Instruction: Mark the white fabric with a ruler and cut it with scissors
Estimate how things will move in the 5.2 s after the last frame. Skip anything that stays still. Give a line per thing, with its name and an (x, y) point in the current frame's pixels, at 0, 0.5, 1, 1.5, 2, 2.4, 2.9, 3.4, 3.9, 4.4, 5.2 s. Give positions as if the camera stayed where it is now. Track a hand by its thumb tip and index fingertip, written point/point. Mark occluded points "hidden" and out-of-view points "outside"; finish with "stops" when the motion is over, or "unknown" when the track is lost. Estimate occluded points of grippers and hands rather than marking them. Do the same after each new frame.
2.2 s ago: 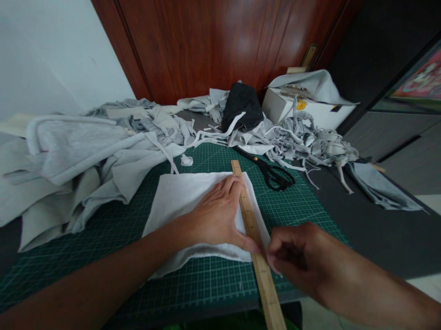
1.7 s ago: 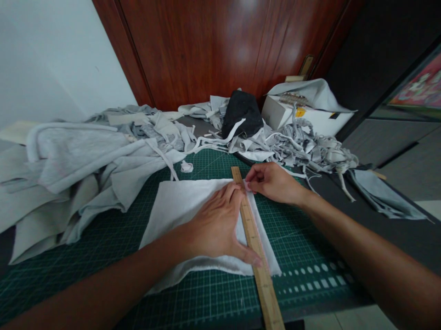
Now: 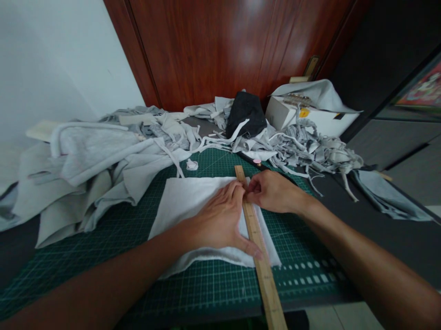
white fabric square: (207, 218) (207, 218) (219, 229) (206, 222) (207, 223) (209, 214) (207, 209) (207, 209) (204, 208) (206, 208) (210, 208)
wooden ruler: (256, 238) (271, 239) (293, 211) (310, 206) (309, 212) (310, 212) (307, 228) (305, 235) (294, 232) (295, 237) (295, 248)
left hand: (265, 261)/(252, 199) (251, 252)/(243, 202) (232, 269)/(237, 214) (231, 220)/(227, 194) (224, 197)/(229, 194) (250, 210)/(240, 186) (243, 212)/(242, 187) (242, 210)/(242, 186) (241, 210)/(242, 186) (241, 211)/(242, 186) (252, 210)/(241, 183)
right hand: (249, 195)/(253, 201) (242, 200)/(260, 206) (265, 175)/(269, 175) (268, 163)/(273, 169) (258, 176)/(267, 178) (259, 176)/(267, 180) (249, 214)/(261, 211) (254, 219)/(262, 217) (253, 214)/(251, 209) (254, 220)/(264, 214) (261, 241)/(261, 231)

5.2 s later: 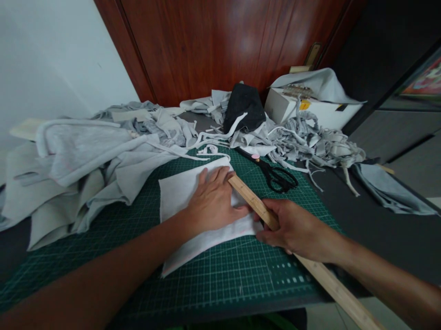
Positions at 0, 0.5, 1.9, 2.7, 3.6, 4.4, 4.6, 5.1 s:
white fabric square: (205, 207) (218, 216) (215, 222) (212, 219) (210, 220) stops
wooden ruler: (292, 246) (298, 201) (261, 166) (263, 159) (260, 151) (261, 153) stops
left hand: (249, 208)/(238, 179) (279, 253)/(255, 186) (280, 260)/(258, 191) (277, 271)/(258, 197) (275, 274)/(254, 195) (259, 225)/(253, 195) (257, 231)/(249, 193) (253, 207)/(244, 186)
right hand: (258, 239)/(259, 228) (252, 170)/(259, 169) (236, 183)/(240, 181) (233, 177)/(231, 171) (231, 171)/(233, 160) (233, 165)/(239, 163) (234, 165)/(238, 164) (238, 165)/(238, 164)

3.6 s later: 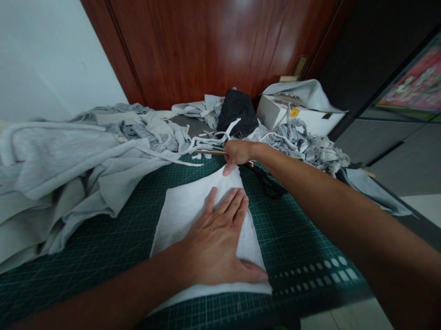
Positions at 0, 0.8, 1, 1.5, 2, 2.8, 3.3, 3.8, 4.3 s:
wooden ruler: (255, 157) (256, 159) (257, 158) (257, 160) (272, 153) (294, 173) (281, 222) (285, 227) (285, 238)
black scissors: (263, 179) (263, 179) (263, 179) (263, 179) (263, 179) (266, 185) (232, 230) (234, 230) (236, 240)
left hand: (275, 287)/(250, 202) (256, 234)/(250, 202) (254, 240)/(245, 199) (249, 214)/(240, 193) (253, 221)/(240, 180) (253, 221)/(238, 178) (239, 211)/(237, 182) (240, 211)/(240, 188) (232, 214)/(242, 190)
right hand: (226, 177)/(228, 166) (228, 171)/(234, 169) (230, 171)/(233, 170) (233, 171)/(233, 170) (242, 166)/(250, 167) (255, 180)/(275, 180) (227, 200)/(244, 211) (228, 203)/(238, 220) (231, 203)/(239, 221)

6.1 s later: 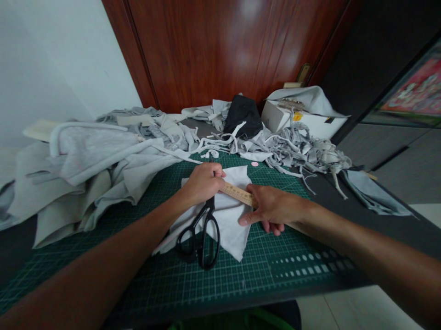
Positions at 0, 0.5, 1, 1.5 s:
wooden ruler: (289, 219) (293, 210) (277, 234) (284, 249)
black scissors: (203, 221) (199, 217) (201, 218) (199, 206)
right hand: (239, 226)/(242, 205) (252, 244)/(247, 209) (247, 269)/(257, 251) (261, 257)/(261, 268)

